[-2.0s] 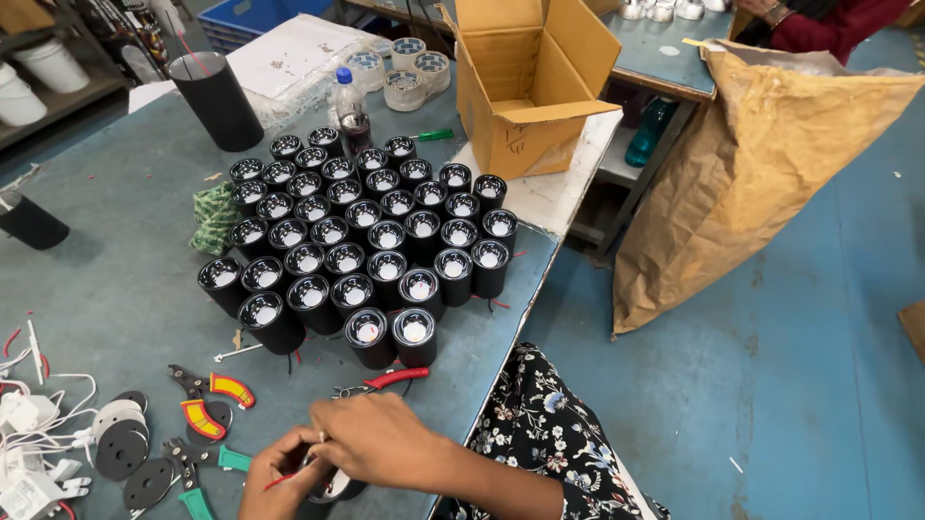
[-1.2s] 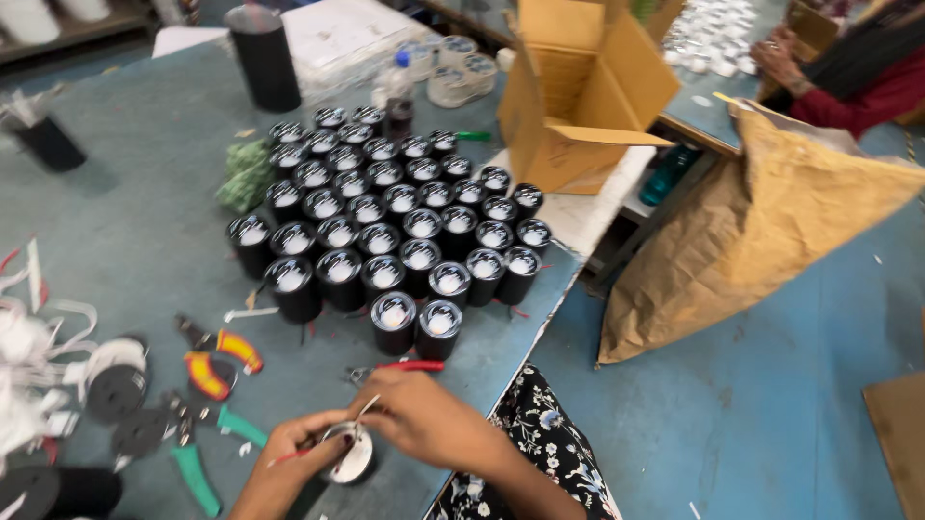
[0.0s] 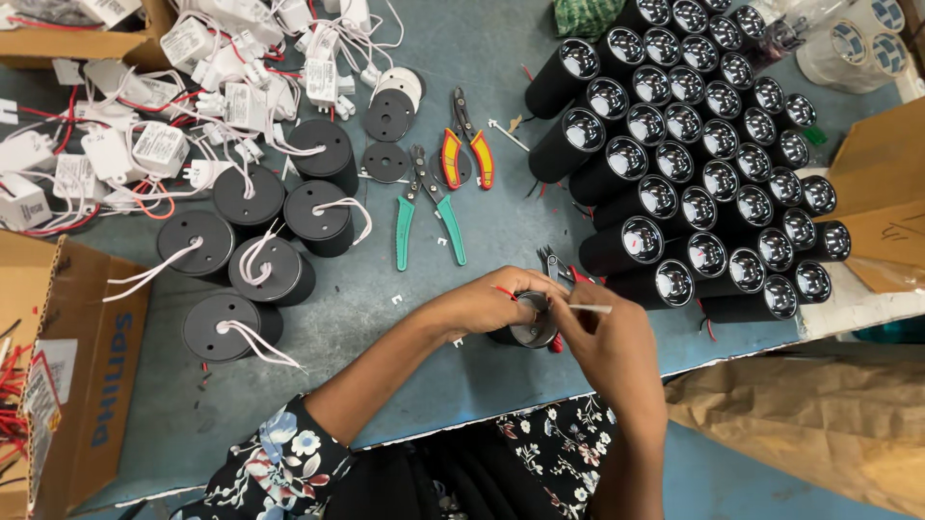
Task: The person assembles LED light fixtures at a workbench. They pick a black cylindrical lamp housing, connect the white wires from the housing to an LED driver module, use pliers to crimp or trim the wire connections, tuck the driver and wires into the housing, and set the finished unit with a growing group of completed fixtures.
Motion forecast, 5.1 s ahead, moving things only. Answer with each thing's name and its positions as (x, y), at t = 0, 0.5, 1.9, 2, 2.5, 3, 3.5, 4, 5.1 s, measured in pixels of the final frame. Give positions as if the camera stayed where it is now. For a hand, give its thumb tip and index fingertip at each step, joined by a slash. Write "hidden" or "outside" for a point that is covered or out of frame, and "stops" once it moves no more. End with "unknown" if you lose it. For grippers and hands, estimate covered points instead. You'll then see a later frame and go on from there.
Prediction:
black cylindrical lamp housing: (526, 321) (526, 321) (519, 327) (523, 328) (522, 328) (525, 325) (523, 325) (521, 334) (515, 370)
thin white wire sleeve: (585, 308) (596, 324) (552, 330) (559, 330) (558, 315) (544, 326) (534, 308) (528, 331) hidden
left hand: (534, 321)/(571, 303) (534, 323)/(574, 311) (525, 322)/(558, 314) (523, 323)/(556, 315) (524, 325)/(549, 322) (523, 324)/(547, 310) (526, 322)/(550, 310) (537, 345)/(548, 322) (524, 368)/(539, 349)
right hand: (548, 300)/(569, 320) (563, 321)/(556, 311) (526, 311)/(549, 330) (523, 317)/(545, 329) (536, 319)/(554, 327) (524, 328)/(527, 315) (518, 313)/(537, 324) (534, 336)/(532, 318) (547, 231)/(534, 224)

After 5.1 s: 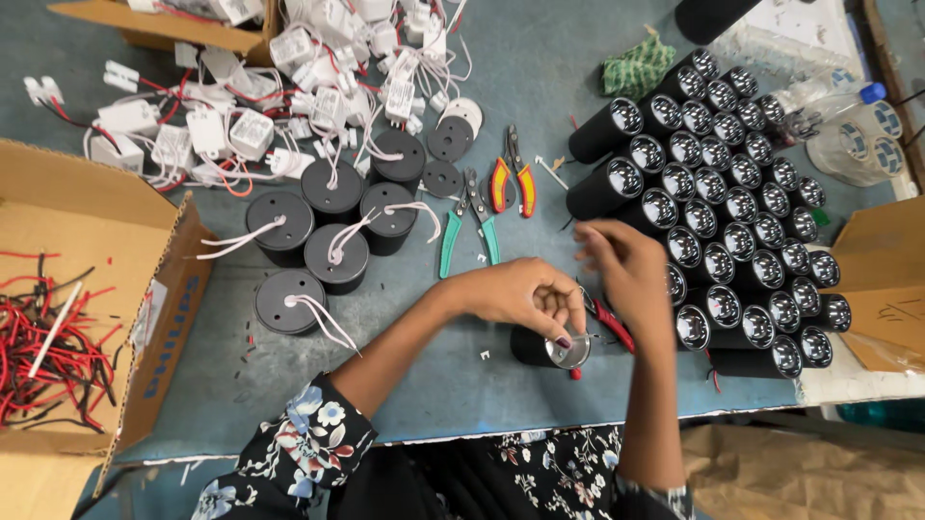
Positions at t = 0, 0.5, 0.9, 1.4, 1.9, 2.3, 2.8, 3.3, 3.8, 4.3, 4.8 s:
black cylindrical lamp housing: (552, 347) (560, 360) (548, 346) (550, 339) (565, 347) (578, 355) (634, 392) (647, 399) (634, 394) (634, 388) (624, 384)
thin white wire sleeve: hidden hidden hidden (491, 15) (488, 16) (582, 63) (713, 375) (701, 375) (714, 385) (703, 382) (703, 382)
left hand: (562, 345)/(575, 332) (576, 344)/(586, 346) (570, 335)/(578, 334) (574, 330)/(580, 329) (583, 342)/(588, 341) (594, 350)/(606, 346) (644, 403)/(642, 394) (656, 408)/(649, 398) (646, 404)/(639, 396) (647, 400)/(640, 393) (638, 392)/(641, 387)
right hand: (592, 234)/(580, 228) (501, 119)/(495, 99) (478, 32)/outside outside/(511, 2) (496, 27)/(509, 41) (618, 132)/(593, 118) (685, 400)/(680, 381) (684, 405)/(680, 386) (685, 403)/(682, 386) (674, 399)/(672, 381) (671, 396)/(667, 377)

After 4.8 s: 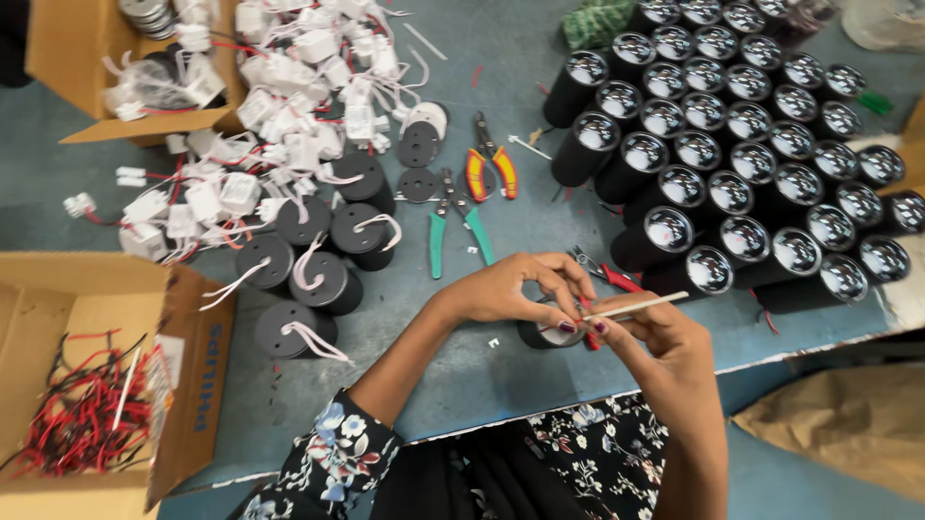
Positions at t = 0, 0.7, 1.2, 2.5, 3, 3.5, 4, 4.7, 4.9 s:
black cylindrical lamp housing: (551, 325) (540, 325) (541, 325) (534, 311) (534, 317) (538, 320) (544, 330) (556, 332) (555, 333)
thin white wire sleeve: (637, 306) (620, 315) (581, 304) (538, 307) (543, 314) (547, 309) (551, 329) (581, 338) (566, 336)
left hand: (564, 330)/(570, 325) (558, 331)/(569, 323) (552, 329)/(559, 324) (528, 347)/(567, 298) (523, 353)/(566, 302) (525, 357)/(568, 302) (530, 377)/(582, 305) (532, 374)/(573, 328) (530, 373)/(570, 325)
right hand: (600, 327)/(596, 308) (579, 329)/(581, 319) (578, 321)/(583, 302) (539, 323)/(537, 314) (541, 332)/(537, 323) (539, 329)/(553, 325) (559, 347)/(553, 335) (594, 341)/(587, 332) (567, 333)/(589, 344)

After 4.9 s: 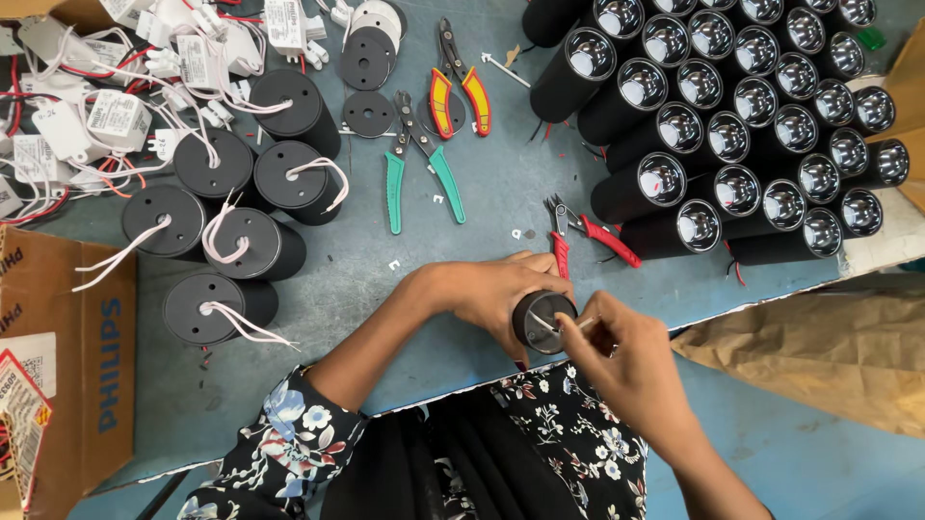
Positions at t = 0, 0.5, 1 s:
right hand: (560, 326)/(584, 338) (576, 339)/(561, 321) (551, 335)/(571, 335)

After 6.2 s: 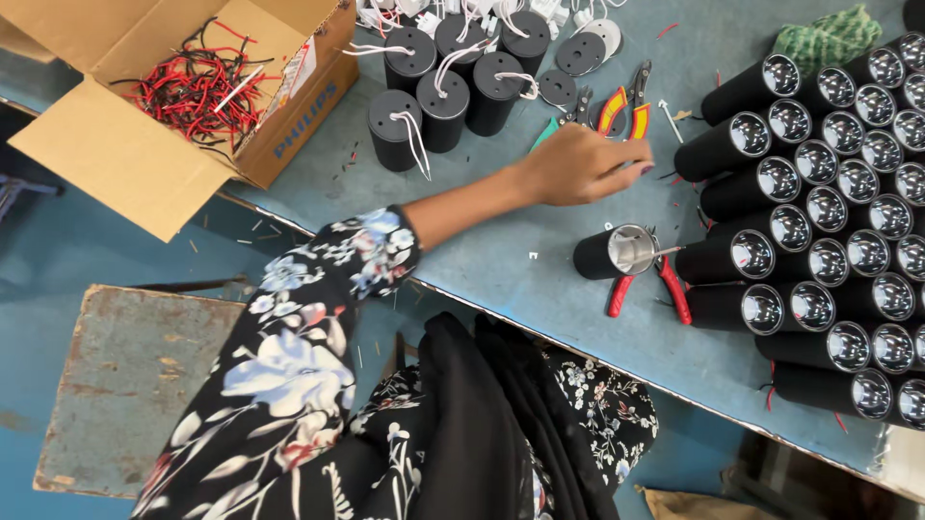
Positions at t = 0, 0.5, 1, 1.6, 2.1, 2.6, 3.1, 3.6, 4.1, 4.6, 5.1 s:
white LED driver with wires: hidden hidden outside (661, 71) (591, 185) (540, 193) (500, 159) (500, 144) (502, 146) (500, 149) (504, 153)
left hand: (640, 173)/(638, 166) (601, 116)/(600, 112) (575, 96)/(577, 96) (572, 91)/(575, 101) (615, 142)/(624, 168) (597, 145)/(610, 147) (562, 141)/(571, 152) (556, 143)/(566, 151) (554, 162)/(562, 164) (553, 164)/(558, 166) (552, 167)/(553, 171)

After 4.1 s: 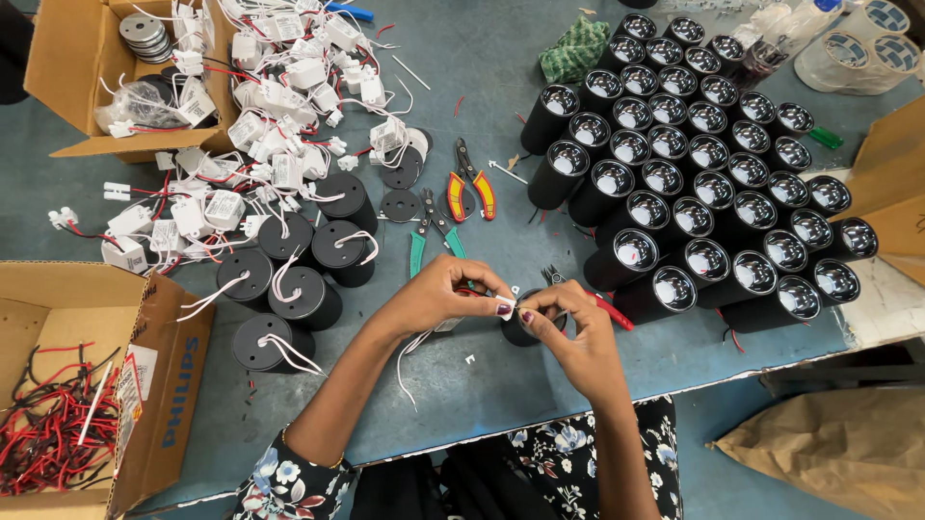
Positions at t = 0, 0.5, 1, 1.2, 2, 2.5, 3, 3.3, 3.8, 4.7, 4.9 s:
thin white wire sleeve: hidden hidden hidden hidden (519, 308) (523, 316) (533, 331) (533, 333) (530, 331) (539, 325) (537, 323)
white LED driver with wires: (444, 322) (444, 326) (450, 324) (452, 331) (450, 330) (458, 336) (459, 340) (457, 343) (456, 340) (476, 352) (471, 352)
left hand: (500, 309)/(507, 302) (501, 310)/(505, 306) (501, 311)/(502, 309) (503, 305)/(508, 303) (484, 309)/(491, 299) (490, 316)/(496, 305) (495, 330)/(497, 318) (496, 329)/(499, 318) (499, 326)/(501, 316) (505, 310)/(511, 313) (502, 311)/(505, 312)
right hand: (525, 319)/(523, 312) (523, 320)/(521, 314) (519, 322)/(521, 318) (521, 321)/(521, 313) (532, 340)/(527, 332) (533, 336)/(537, 325) (527, 342)/(534, 330) (526, 344)/(535, 332) (521, 342)/(531, 331) (507, 386)/(498, 365) (554, 337)/(556, 320)

